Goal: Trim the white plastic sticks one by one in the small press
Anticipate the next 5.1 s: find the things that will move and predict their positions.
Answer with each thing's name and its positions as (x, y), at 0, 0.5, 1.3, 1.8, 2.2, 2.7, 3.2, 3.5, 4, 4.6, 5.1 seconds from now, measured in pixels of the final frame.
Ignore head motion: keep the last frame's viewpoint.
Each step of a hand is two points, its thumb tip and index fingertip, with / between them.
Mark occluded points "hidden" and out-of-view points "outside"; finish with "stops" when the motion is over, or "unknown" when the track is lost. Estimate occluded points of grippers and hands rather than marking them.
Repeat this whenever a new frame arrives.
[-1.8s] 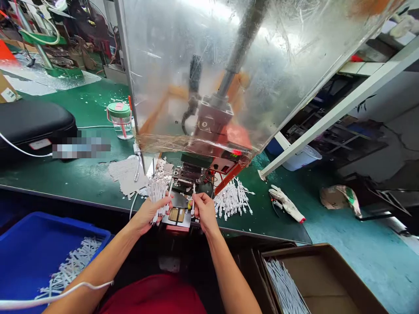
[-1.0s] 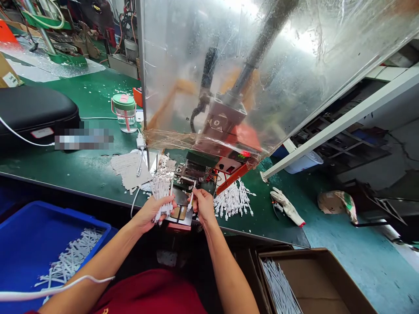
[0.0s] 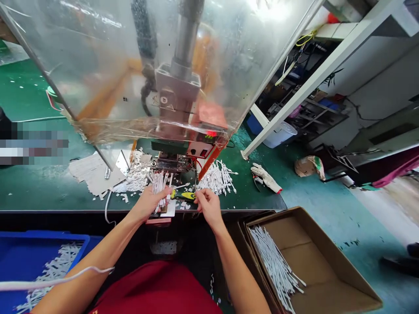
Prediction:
bundle of white plastic sticks: (159, 188) (138, 189) (132, 195) (133, 194) (135, 194) (154, 190) (130, 197) (119, 217) (84, 254) outside outside
white plastic stick: hidden (231, 186) (173, 190) (171, 188) (171, 188) (170, 188) (166, 199) (138, 220) (101, 261) hidden hidden
left hand: (173, 190)/(170, 191) (153, 190)/(151, 196) (146, 191)/(146, 193) (148, 191)/(146, 197) (151, 192)/(148, 198) (167, 189)/(164, 193) (148, 196)/(147, 200) (136, 212)/(143, 212) (106, 254)/(105, 264) (11, 289)/(18, 298) unknown
right hand: (196, 190)/(196, 197) (234, 188)/(234, 191) (172, 183)/(175, 192) (171, 182)/(174, 190) (170, 181)/(175, 189) (171, 180)/(173, 190) (164, 195)/(169, 204) (134, 223)/(139, 234) (103, 236)/(112, 240) (152, 267)/(160, 272) (151, 259)/(157, 266)

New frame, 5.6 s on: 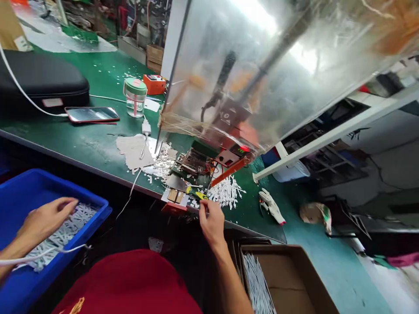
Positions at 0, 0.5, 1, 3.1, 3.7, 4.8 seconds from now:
scraper with yellow-black handle: (196, 194) (203, 199) (214, 188) (201, 196) stops
left hand: (79, 199)/(77, 206) (128, 152)/(128, 153) (129, 153)/(129, 155) (129, 154)/(128, 154) (129, 155)/(129, 155) (161, 175)/(163, 176)
right hand: (201, 206)/(197, 204) (207, 204)/(204, 195) (217, 190)/(213, 182) unknown

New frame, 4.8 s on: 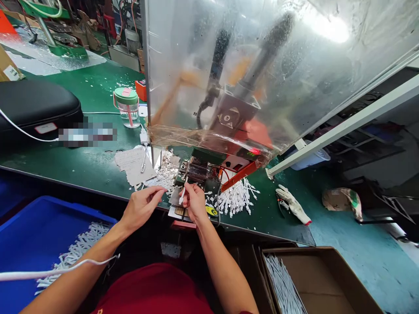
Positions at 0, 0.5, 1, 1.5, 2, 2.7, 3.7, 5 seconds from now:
white plastic stick: (183, 191) (184, 191) (184, 194) (170, 202) (155, 201) (157, 202) hidden hidden
white plastic stick: hidden hidden (260, 206) (227, 206) (186, 192) (187, 191) (186, 192) hidden
small bunch of white plastic sticks: hidden hidden hidden hidden hidden hidden (181, 187) (160, 203)
left hand: (164, 192)/(167, 191) (188, 189)/(185, 190) (190, 187)/(182, 195) (181, 190)/(175, 197) (165, 188)/(162, 190) (167, 191)/(164, 194) (193, 184)/(187, 192) (170, 187)/(173, 195)
right hand: (186, 181)/(186, 190) (242, 192)/(239, 192) (258, 196)/(258, 199) (230, 203)/(226, 200) (188, 184)/(189, 193) (188, 182)/(191, 191) (251, 204)/(249, 206) (189, 183)/(190, 191)

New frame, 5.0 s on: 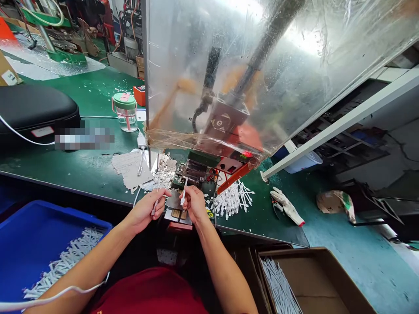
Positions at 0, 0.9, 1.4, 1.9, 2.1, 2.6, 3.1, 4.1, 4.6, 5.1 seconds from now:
white plastic stick: hidden hidden hidden (203, 204) (188, 196) (186, 193) (185, 193) hidden hidden hidden
white plastic stick: hidden hidden hidden hidden hidden hidden hidden (242, 199) (194, 207) (186, 196)
small bunch of white plastic sticks: (156, 205) (175, 187) (168, 192) (160, 199) (155, 199) (155, 202) (172, 187) (166, 201) (159, 203) (157, 202)
left hand: (166, 189)/(169, 197) (189, 189)/(184, 194) unknown
right hand: (185, 185)/(186, 193) (241, 195)/(239, 197) (233, 182)/(231, 183) (207, 196)/(205, 204) (190, 188)/(191, 198) (187, 185)/(188, 192) (194, 188)/(192, 195) (243, 196)/(241, 194) (196, 203)/(198, 203) (188, 185)/(190, 193)

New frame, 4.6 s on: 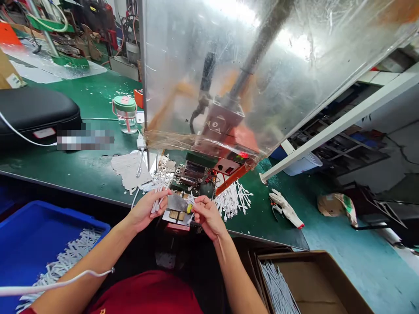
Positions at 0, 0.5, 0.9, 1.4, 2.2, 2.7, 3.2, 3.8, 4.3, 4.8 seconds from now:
white plastic stick: (192, 208) (183, 197) (183, 196) (184, 195) (184, 194) hidden hidden hidden hidden hidden
white plastic stick: hidden hidden hidden hidden hidden (208, 204) (187, 196) (187, 197) (188, 195) (188, 199)
small bunch of white plastic sticks: (156, 203) (155, 203) (154, 203) (163, 195) (179, 186) (162, 203) (154, 203) (166, 192) (178, 189) (180, 191)
left hand: (169, 190)/(172, 195) (167, 190)/(168, 195) (167, 191)/(168, 196) (176, 190)/(169, 202) (191, 190)/(184, 199) (173, 191)/(176, 190) (163, 186)/(162, 194) (180, 190)/(179, 198) (191, 191)/(189, 196) (194, 195)/(186, 204)
right hand: (193, 204)/(196, 204) (185, 186)/(188, 194) (185, 183)/(187, 193) (186, 183)/(186, 192) (234, 187)/(234, 191) (209, 198)/(210, 204) (187, 187)/(189, 195) (187, 185)/(188, 194) (223, 193)/(222, 199) (227, 188)/(227, 191)

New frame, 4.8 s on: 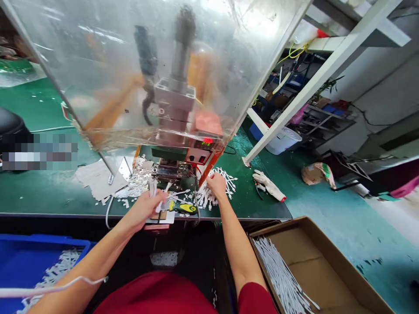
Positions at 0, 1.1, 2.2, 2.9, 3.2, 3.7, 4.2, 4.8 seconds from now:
white plastic stick: hidden (167, 194) (168, 193) (161, 201) (147, 198) hidden hidden hidden
white plastic stick: hidden hidden hidden hidden (212, 190) (170, 194) (168, 194) (167, 192)
small bunch of white plastic sticks: (153, 189) (129, 208) (155, 187) (150, 192) (138, 197) (131, 205) (135, 203) (152, 192)
left hand: (169, 190)/(162, 202) (141, 191)/(142, 199) (169, 189)/(168, 197) (166, 193)/(159, 205) (151, 192)/(154, 193) (143, 190)/(142, 200) (146, 192)/(147, 203) (167, 191)/(168, 194)
right hand: (209, 177)/(210, 180) (166, 184)/(170, 191) (208, 194)/(207, 195) (207, 191)/(208, 195) (209, 185)/(212, 187) (170, 186)/(174, 195) (167, 183)/(172, 191) (184, 188)/(185, 195)

